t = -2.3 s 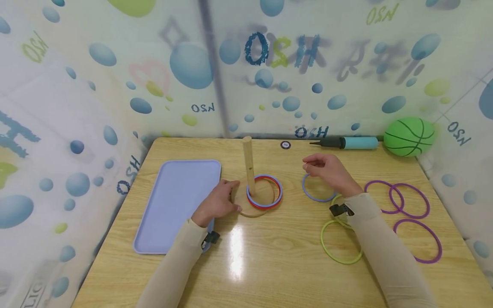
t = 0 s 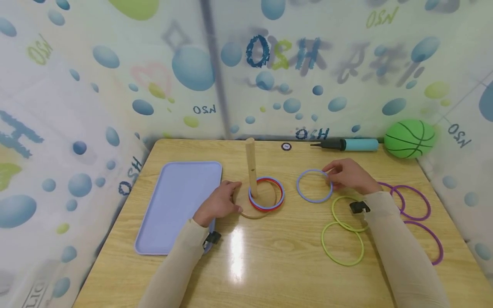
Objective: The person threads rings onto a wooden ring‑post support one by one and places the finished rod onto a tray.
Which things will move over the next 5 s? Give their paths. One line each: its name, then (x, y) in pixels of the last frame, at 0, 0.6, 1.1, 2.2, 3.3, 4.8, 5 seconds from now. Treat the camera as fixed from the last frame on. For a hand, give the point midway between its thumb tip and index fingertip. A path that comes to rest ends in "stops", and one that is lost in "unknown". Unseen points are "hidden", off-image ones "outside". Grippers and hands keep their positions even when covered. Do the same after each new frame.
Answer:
blue plastic ring: (315, 187) (310, 175) (307, 162) (263, 149) (262, 182) (266, 192) (266, 192)
right hand: (320, 174) (319, 164) (318, 153) (278, 142) (273, 173) (290, 180) (298, 181)

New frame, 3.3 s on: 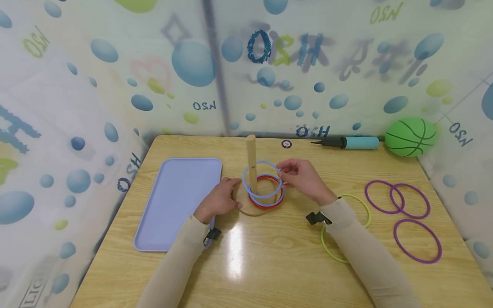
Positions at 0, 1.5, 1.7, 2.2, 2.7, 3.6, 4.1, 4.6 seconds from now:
blue plastic ring: (262, 180) (266, 190) stops
right hand: (274, 171) (290, 178) (299, 179) (319, 191) (338, 200) (356, 201) (358, 202) (356, 197)

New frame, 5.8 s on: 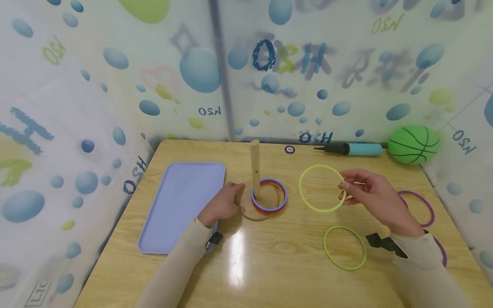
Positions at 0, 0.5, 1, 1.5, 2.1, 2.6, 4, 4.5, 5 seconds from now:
yellow-green plastic ring: (323, 188) (303, 171) (270, 155) (260, 160) (267, 175) (268, 188) (270, 194) stops
right hand: (335, 181) (320, 163) (288, 146) (275, 153) (279, 168) (279, 180) (295, 184) (321, 192) (338, 210)

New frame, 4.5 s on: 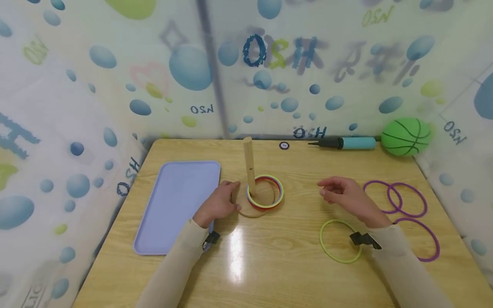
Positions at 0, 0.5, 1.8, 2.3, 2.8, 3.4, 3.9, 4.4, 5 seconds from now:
yellow-green plastic ring: (340, 241) (340, 241) (334, 229) (326, 217) (320, 205) (308, 186) (293, 169) (268, 151) (254, 155)
right hand: (315, 188) (332, 205) (334, 213) (332, 203) (330, 191) (319, 174) (309, 158) (286, 141) (268, 147)

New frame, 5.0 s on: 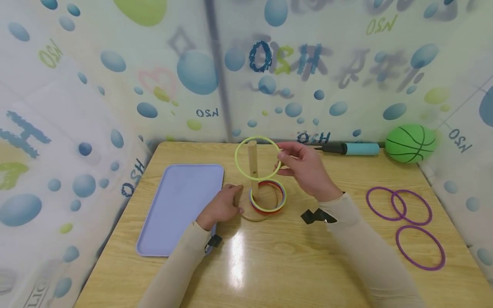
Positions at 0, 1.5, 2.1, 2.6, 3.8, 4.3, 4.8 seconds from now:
yellow-green plastic ring: (258, 158) (268, 191) stops
right hand: (272, 150) (279, 181) (279, 183) (284, 183) (352, 178) (386, 182) (410, 187)

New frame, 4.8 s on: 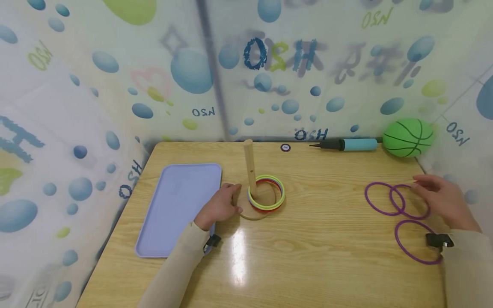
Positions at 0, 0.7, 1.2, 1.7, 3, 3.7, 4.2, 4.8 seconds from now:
purple plastic ring: (409, 202) (407, 204) (397, 201) (388, 197) (352, 176) (314, 161) (282, 149) (255, 156)
right hand: (408, 182) (409, 191) (406, 192) (398, 190) (367, 174) (333, 157) (303, 146) (273, 152)

